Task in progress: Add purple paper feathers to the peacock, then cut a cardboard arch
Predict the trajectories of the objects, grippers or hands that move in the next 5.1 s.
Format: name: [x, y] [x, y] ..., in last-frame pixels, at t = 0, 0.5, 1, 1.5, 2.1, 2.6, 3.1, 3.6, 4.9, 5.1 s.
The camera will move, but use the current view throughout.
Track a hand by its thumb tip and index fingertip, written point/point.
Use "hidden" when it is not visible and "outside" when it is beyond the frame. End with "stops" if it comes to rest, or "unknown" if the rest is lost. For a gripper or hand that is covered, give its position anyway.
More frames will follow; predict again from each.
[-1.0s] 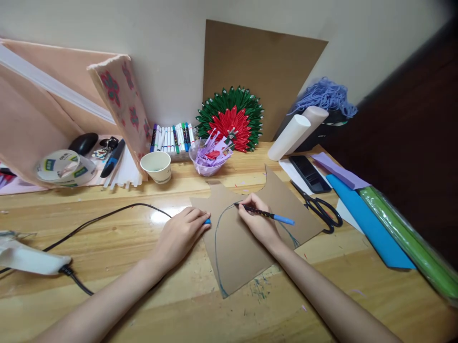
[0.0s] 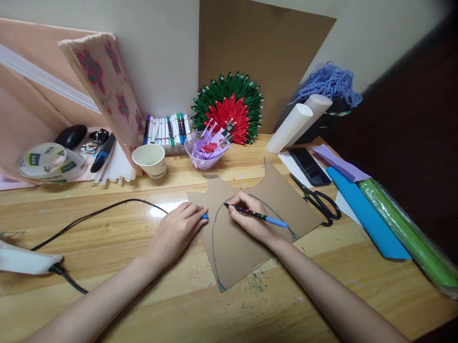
black and blue marker: [256, 214] [255, 216] [253, 221] [252, 222] [250, 229] [248, 223] [261, 232] [270, 267] [157, 132] [156, 131]
left hand: [207, 221]/[210, 213] [207, 222]/[210, 213] [207, 222]/[209, 212] [207, 222]/[209, 212] [207, 222]/[209, 213] [210, 228]/[211, 223] [222, 247]/[216, 262] [185, 237]/[193, 253] unknown
right hand: [233, 207]/[234, 209] [231, 210]/[231, 210] [230, 214]/[228, 214] [227, 218]/[227, 220] [225, 229]/[224, 230] [218, 228]/[217, 223] [230, 255]/[221, 252] [214, 241]/[177, 242] [162, 146]/[162, 138] [162, 147]/[161, 138]

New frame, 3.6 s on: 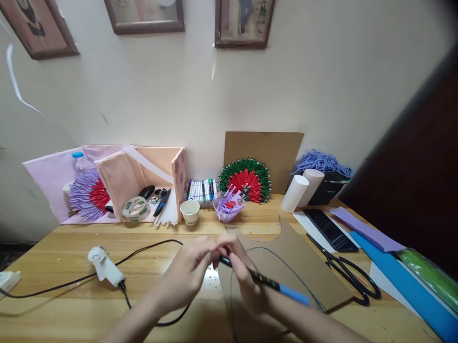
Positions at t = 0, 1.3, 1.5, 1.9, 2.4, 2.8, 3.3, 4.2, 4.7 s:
black and blue marker: [263, 280] [197, 190] stops
white marker with purple tip: hidden hidden hidden hidden hidden [206, 224] [272, 283] [271, 268] [268, 270]
left hand: [218, 248]/[220, 266] [179, 235]/[186, 231] [179, 236]/[187, 232] [180, 243]/[188, 237] [185, 231]/[197, 240] [223, 234]/[233, 242] [254, 299]/[255, 297] [221, 281]/[227, 278] [222, 282]/[227, 278]
right hand: [231, 248]/[215, 250] [200, 200]/[200, 195] [200, 200]/[200, 194] [202, 200]/[201, 197] [200, 188]/[198, 189] [235, 266]/[216, 241] [248, 273]/[241, 276] [255, 259]/[258, 259] [253, 263]/[255, 262]

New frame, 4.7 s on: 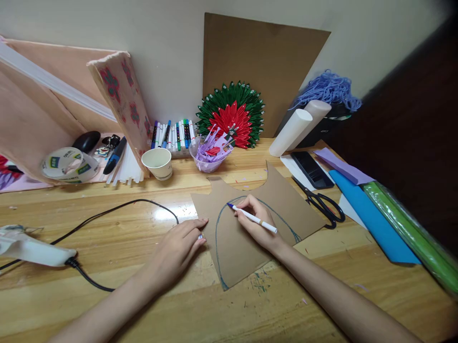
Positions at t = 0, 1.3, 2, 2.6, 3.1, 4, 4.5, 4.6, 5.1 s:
cardboard piece with drawn arch: [249, 234] [249, 234] [249, 234] [249, 234] [249, 234] [304, 194] [293, 153] [287, 147] [244, 110]
white marker with purple tip: [253, 218] [247, 233] [248, 238] [246, 244] [318, 299] hidden hidden hidden hidden
left hand: [202, 240]/[209, 233] [204, 240]/[207, 236] [204, 240]/[207, 238] [218, 250]/[210, 257] [251, 287]/[248, 298] [172, 127]/[160, 132] [299, 171]/[297, 164] [283, 159]/[284, 157] [259, 131]/[255, 131]
right hand: [238, 213]/[239, 213] [232, 233]/[233, 232] [233, 238]/[234, 237] [229, 251]/[226, 246] [288, 310]/[284, 304] [413, 167]/[393, 173] [383, 171]/[354, 173] [371, 173]/[340, 176] [317, 206]/[318, 199]

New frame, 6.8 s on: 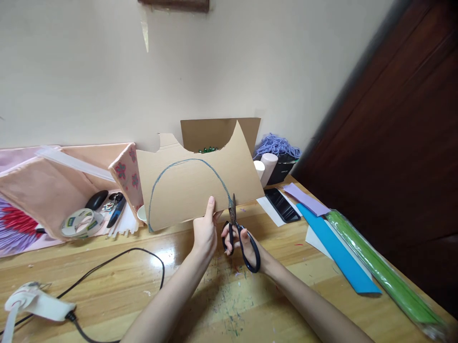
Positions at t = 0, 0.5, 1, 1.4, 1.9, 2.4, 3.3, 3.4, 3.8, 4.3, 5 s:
cardboard piece with drawn arch: [200, 189] [201, 191] [201, 192] [200, 192] [199, 193] [196, 183] [203, 183] [203, 183] [202, 181] [204, 175] [206, 176]
black scissors: [237, 233] [236, 238] [238, 238] [238, 237] [237, 237] [235, 236] [244, 241] [244, 240] [245, 239] stops
left hand: [214, 197]/[215, 200] [216, 199]/[224, 209] [217, 198]/[224, 214] [216, 198]/[229, 216] [216, 200]/[228, 221] [215, 196]/[220, 205] [221, 201]/[228, 215] unknown
right hand: [245, 230]/[221, 237] [241, 236]/[218, 244] [243, 233]/[217, 245] [244, 232]/[217, 246] [237, 237]/[224, 244] [240, 236]/[227, 241] [257, 246]/[232, 247] [255, 246]/[233, 248] [246, 242]/[236, 247] [263, 239]/[235, 247] [256, 241]/[240, 250]

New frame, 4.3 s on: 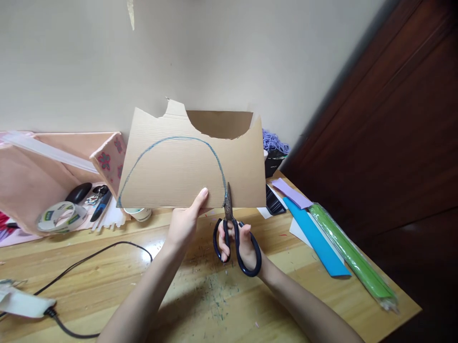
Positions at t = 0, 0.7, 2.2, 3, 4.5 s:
cardboard piece with drawn arch: [193, 167] [195, 168] [198, 168] [210, 172] [209, 175]
black scissors: [232, 229] [235, 228] [239, 226] [248, 223] [252, 220]
left hand: [206, 190]/[206, 189] [208, 190]/[208, 187] [210, 197]/[210, 196] [218, 201]/[223, 201] [216, 206]/[216, 203]
right hand: [249, 229]/[223, 238] [242, 231]/[227, 240] [252, 220]/[229, 237] [253, 223]/[237, 235] [277, 214]/[239, 229]

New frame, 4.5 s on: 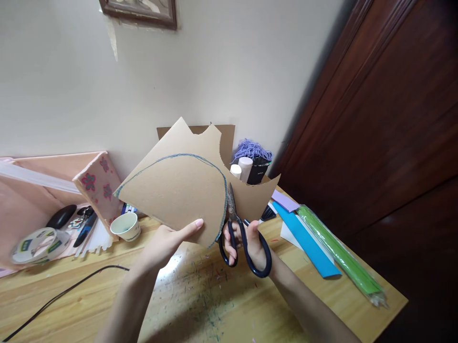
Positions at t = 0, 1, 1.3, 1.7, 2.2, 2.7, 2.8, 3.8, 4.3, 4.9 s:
cardboard piece with drawn arch: [193, 189] [195, 191] [192, 190] [192, 194] [194, 196] [193, 198] [193, 198] [198, 199] [199, 204] [201, 200]
black scissors: [236, 230] [238, 226] [237, 226] [237, 228] [240, 230] [240, 230] [241, 231] [245, 232] [239, 235] [240, 222]
left hand: [201, 219]/[202, 216] [191, 219]/[193, 202] [185, 205]/[181, 192] [183, 207]/[178, 195] [185, 214]/[182, 199] [183, 214]/[181, 202] [182, 215]/[180, 204] [177, 207]/[174, 198] [176, 210]/[174, 203] [185, 209]/[182, 199]
right hand: [256, 222]/[226, 240] [245, 220]/[231, 238] [255, 223]/[228, 239] [241, 225]/[230, 240] [248, 225]/[230, 241] [265, 221]/[233, 242] [258, 225]/[234, 245] [254, 224]/[239, 246] [256, 220]/[224, 248] [240, 213]/[233, 233]

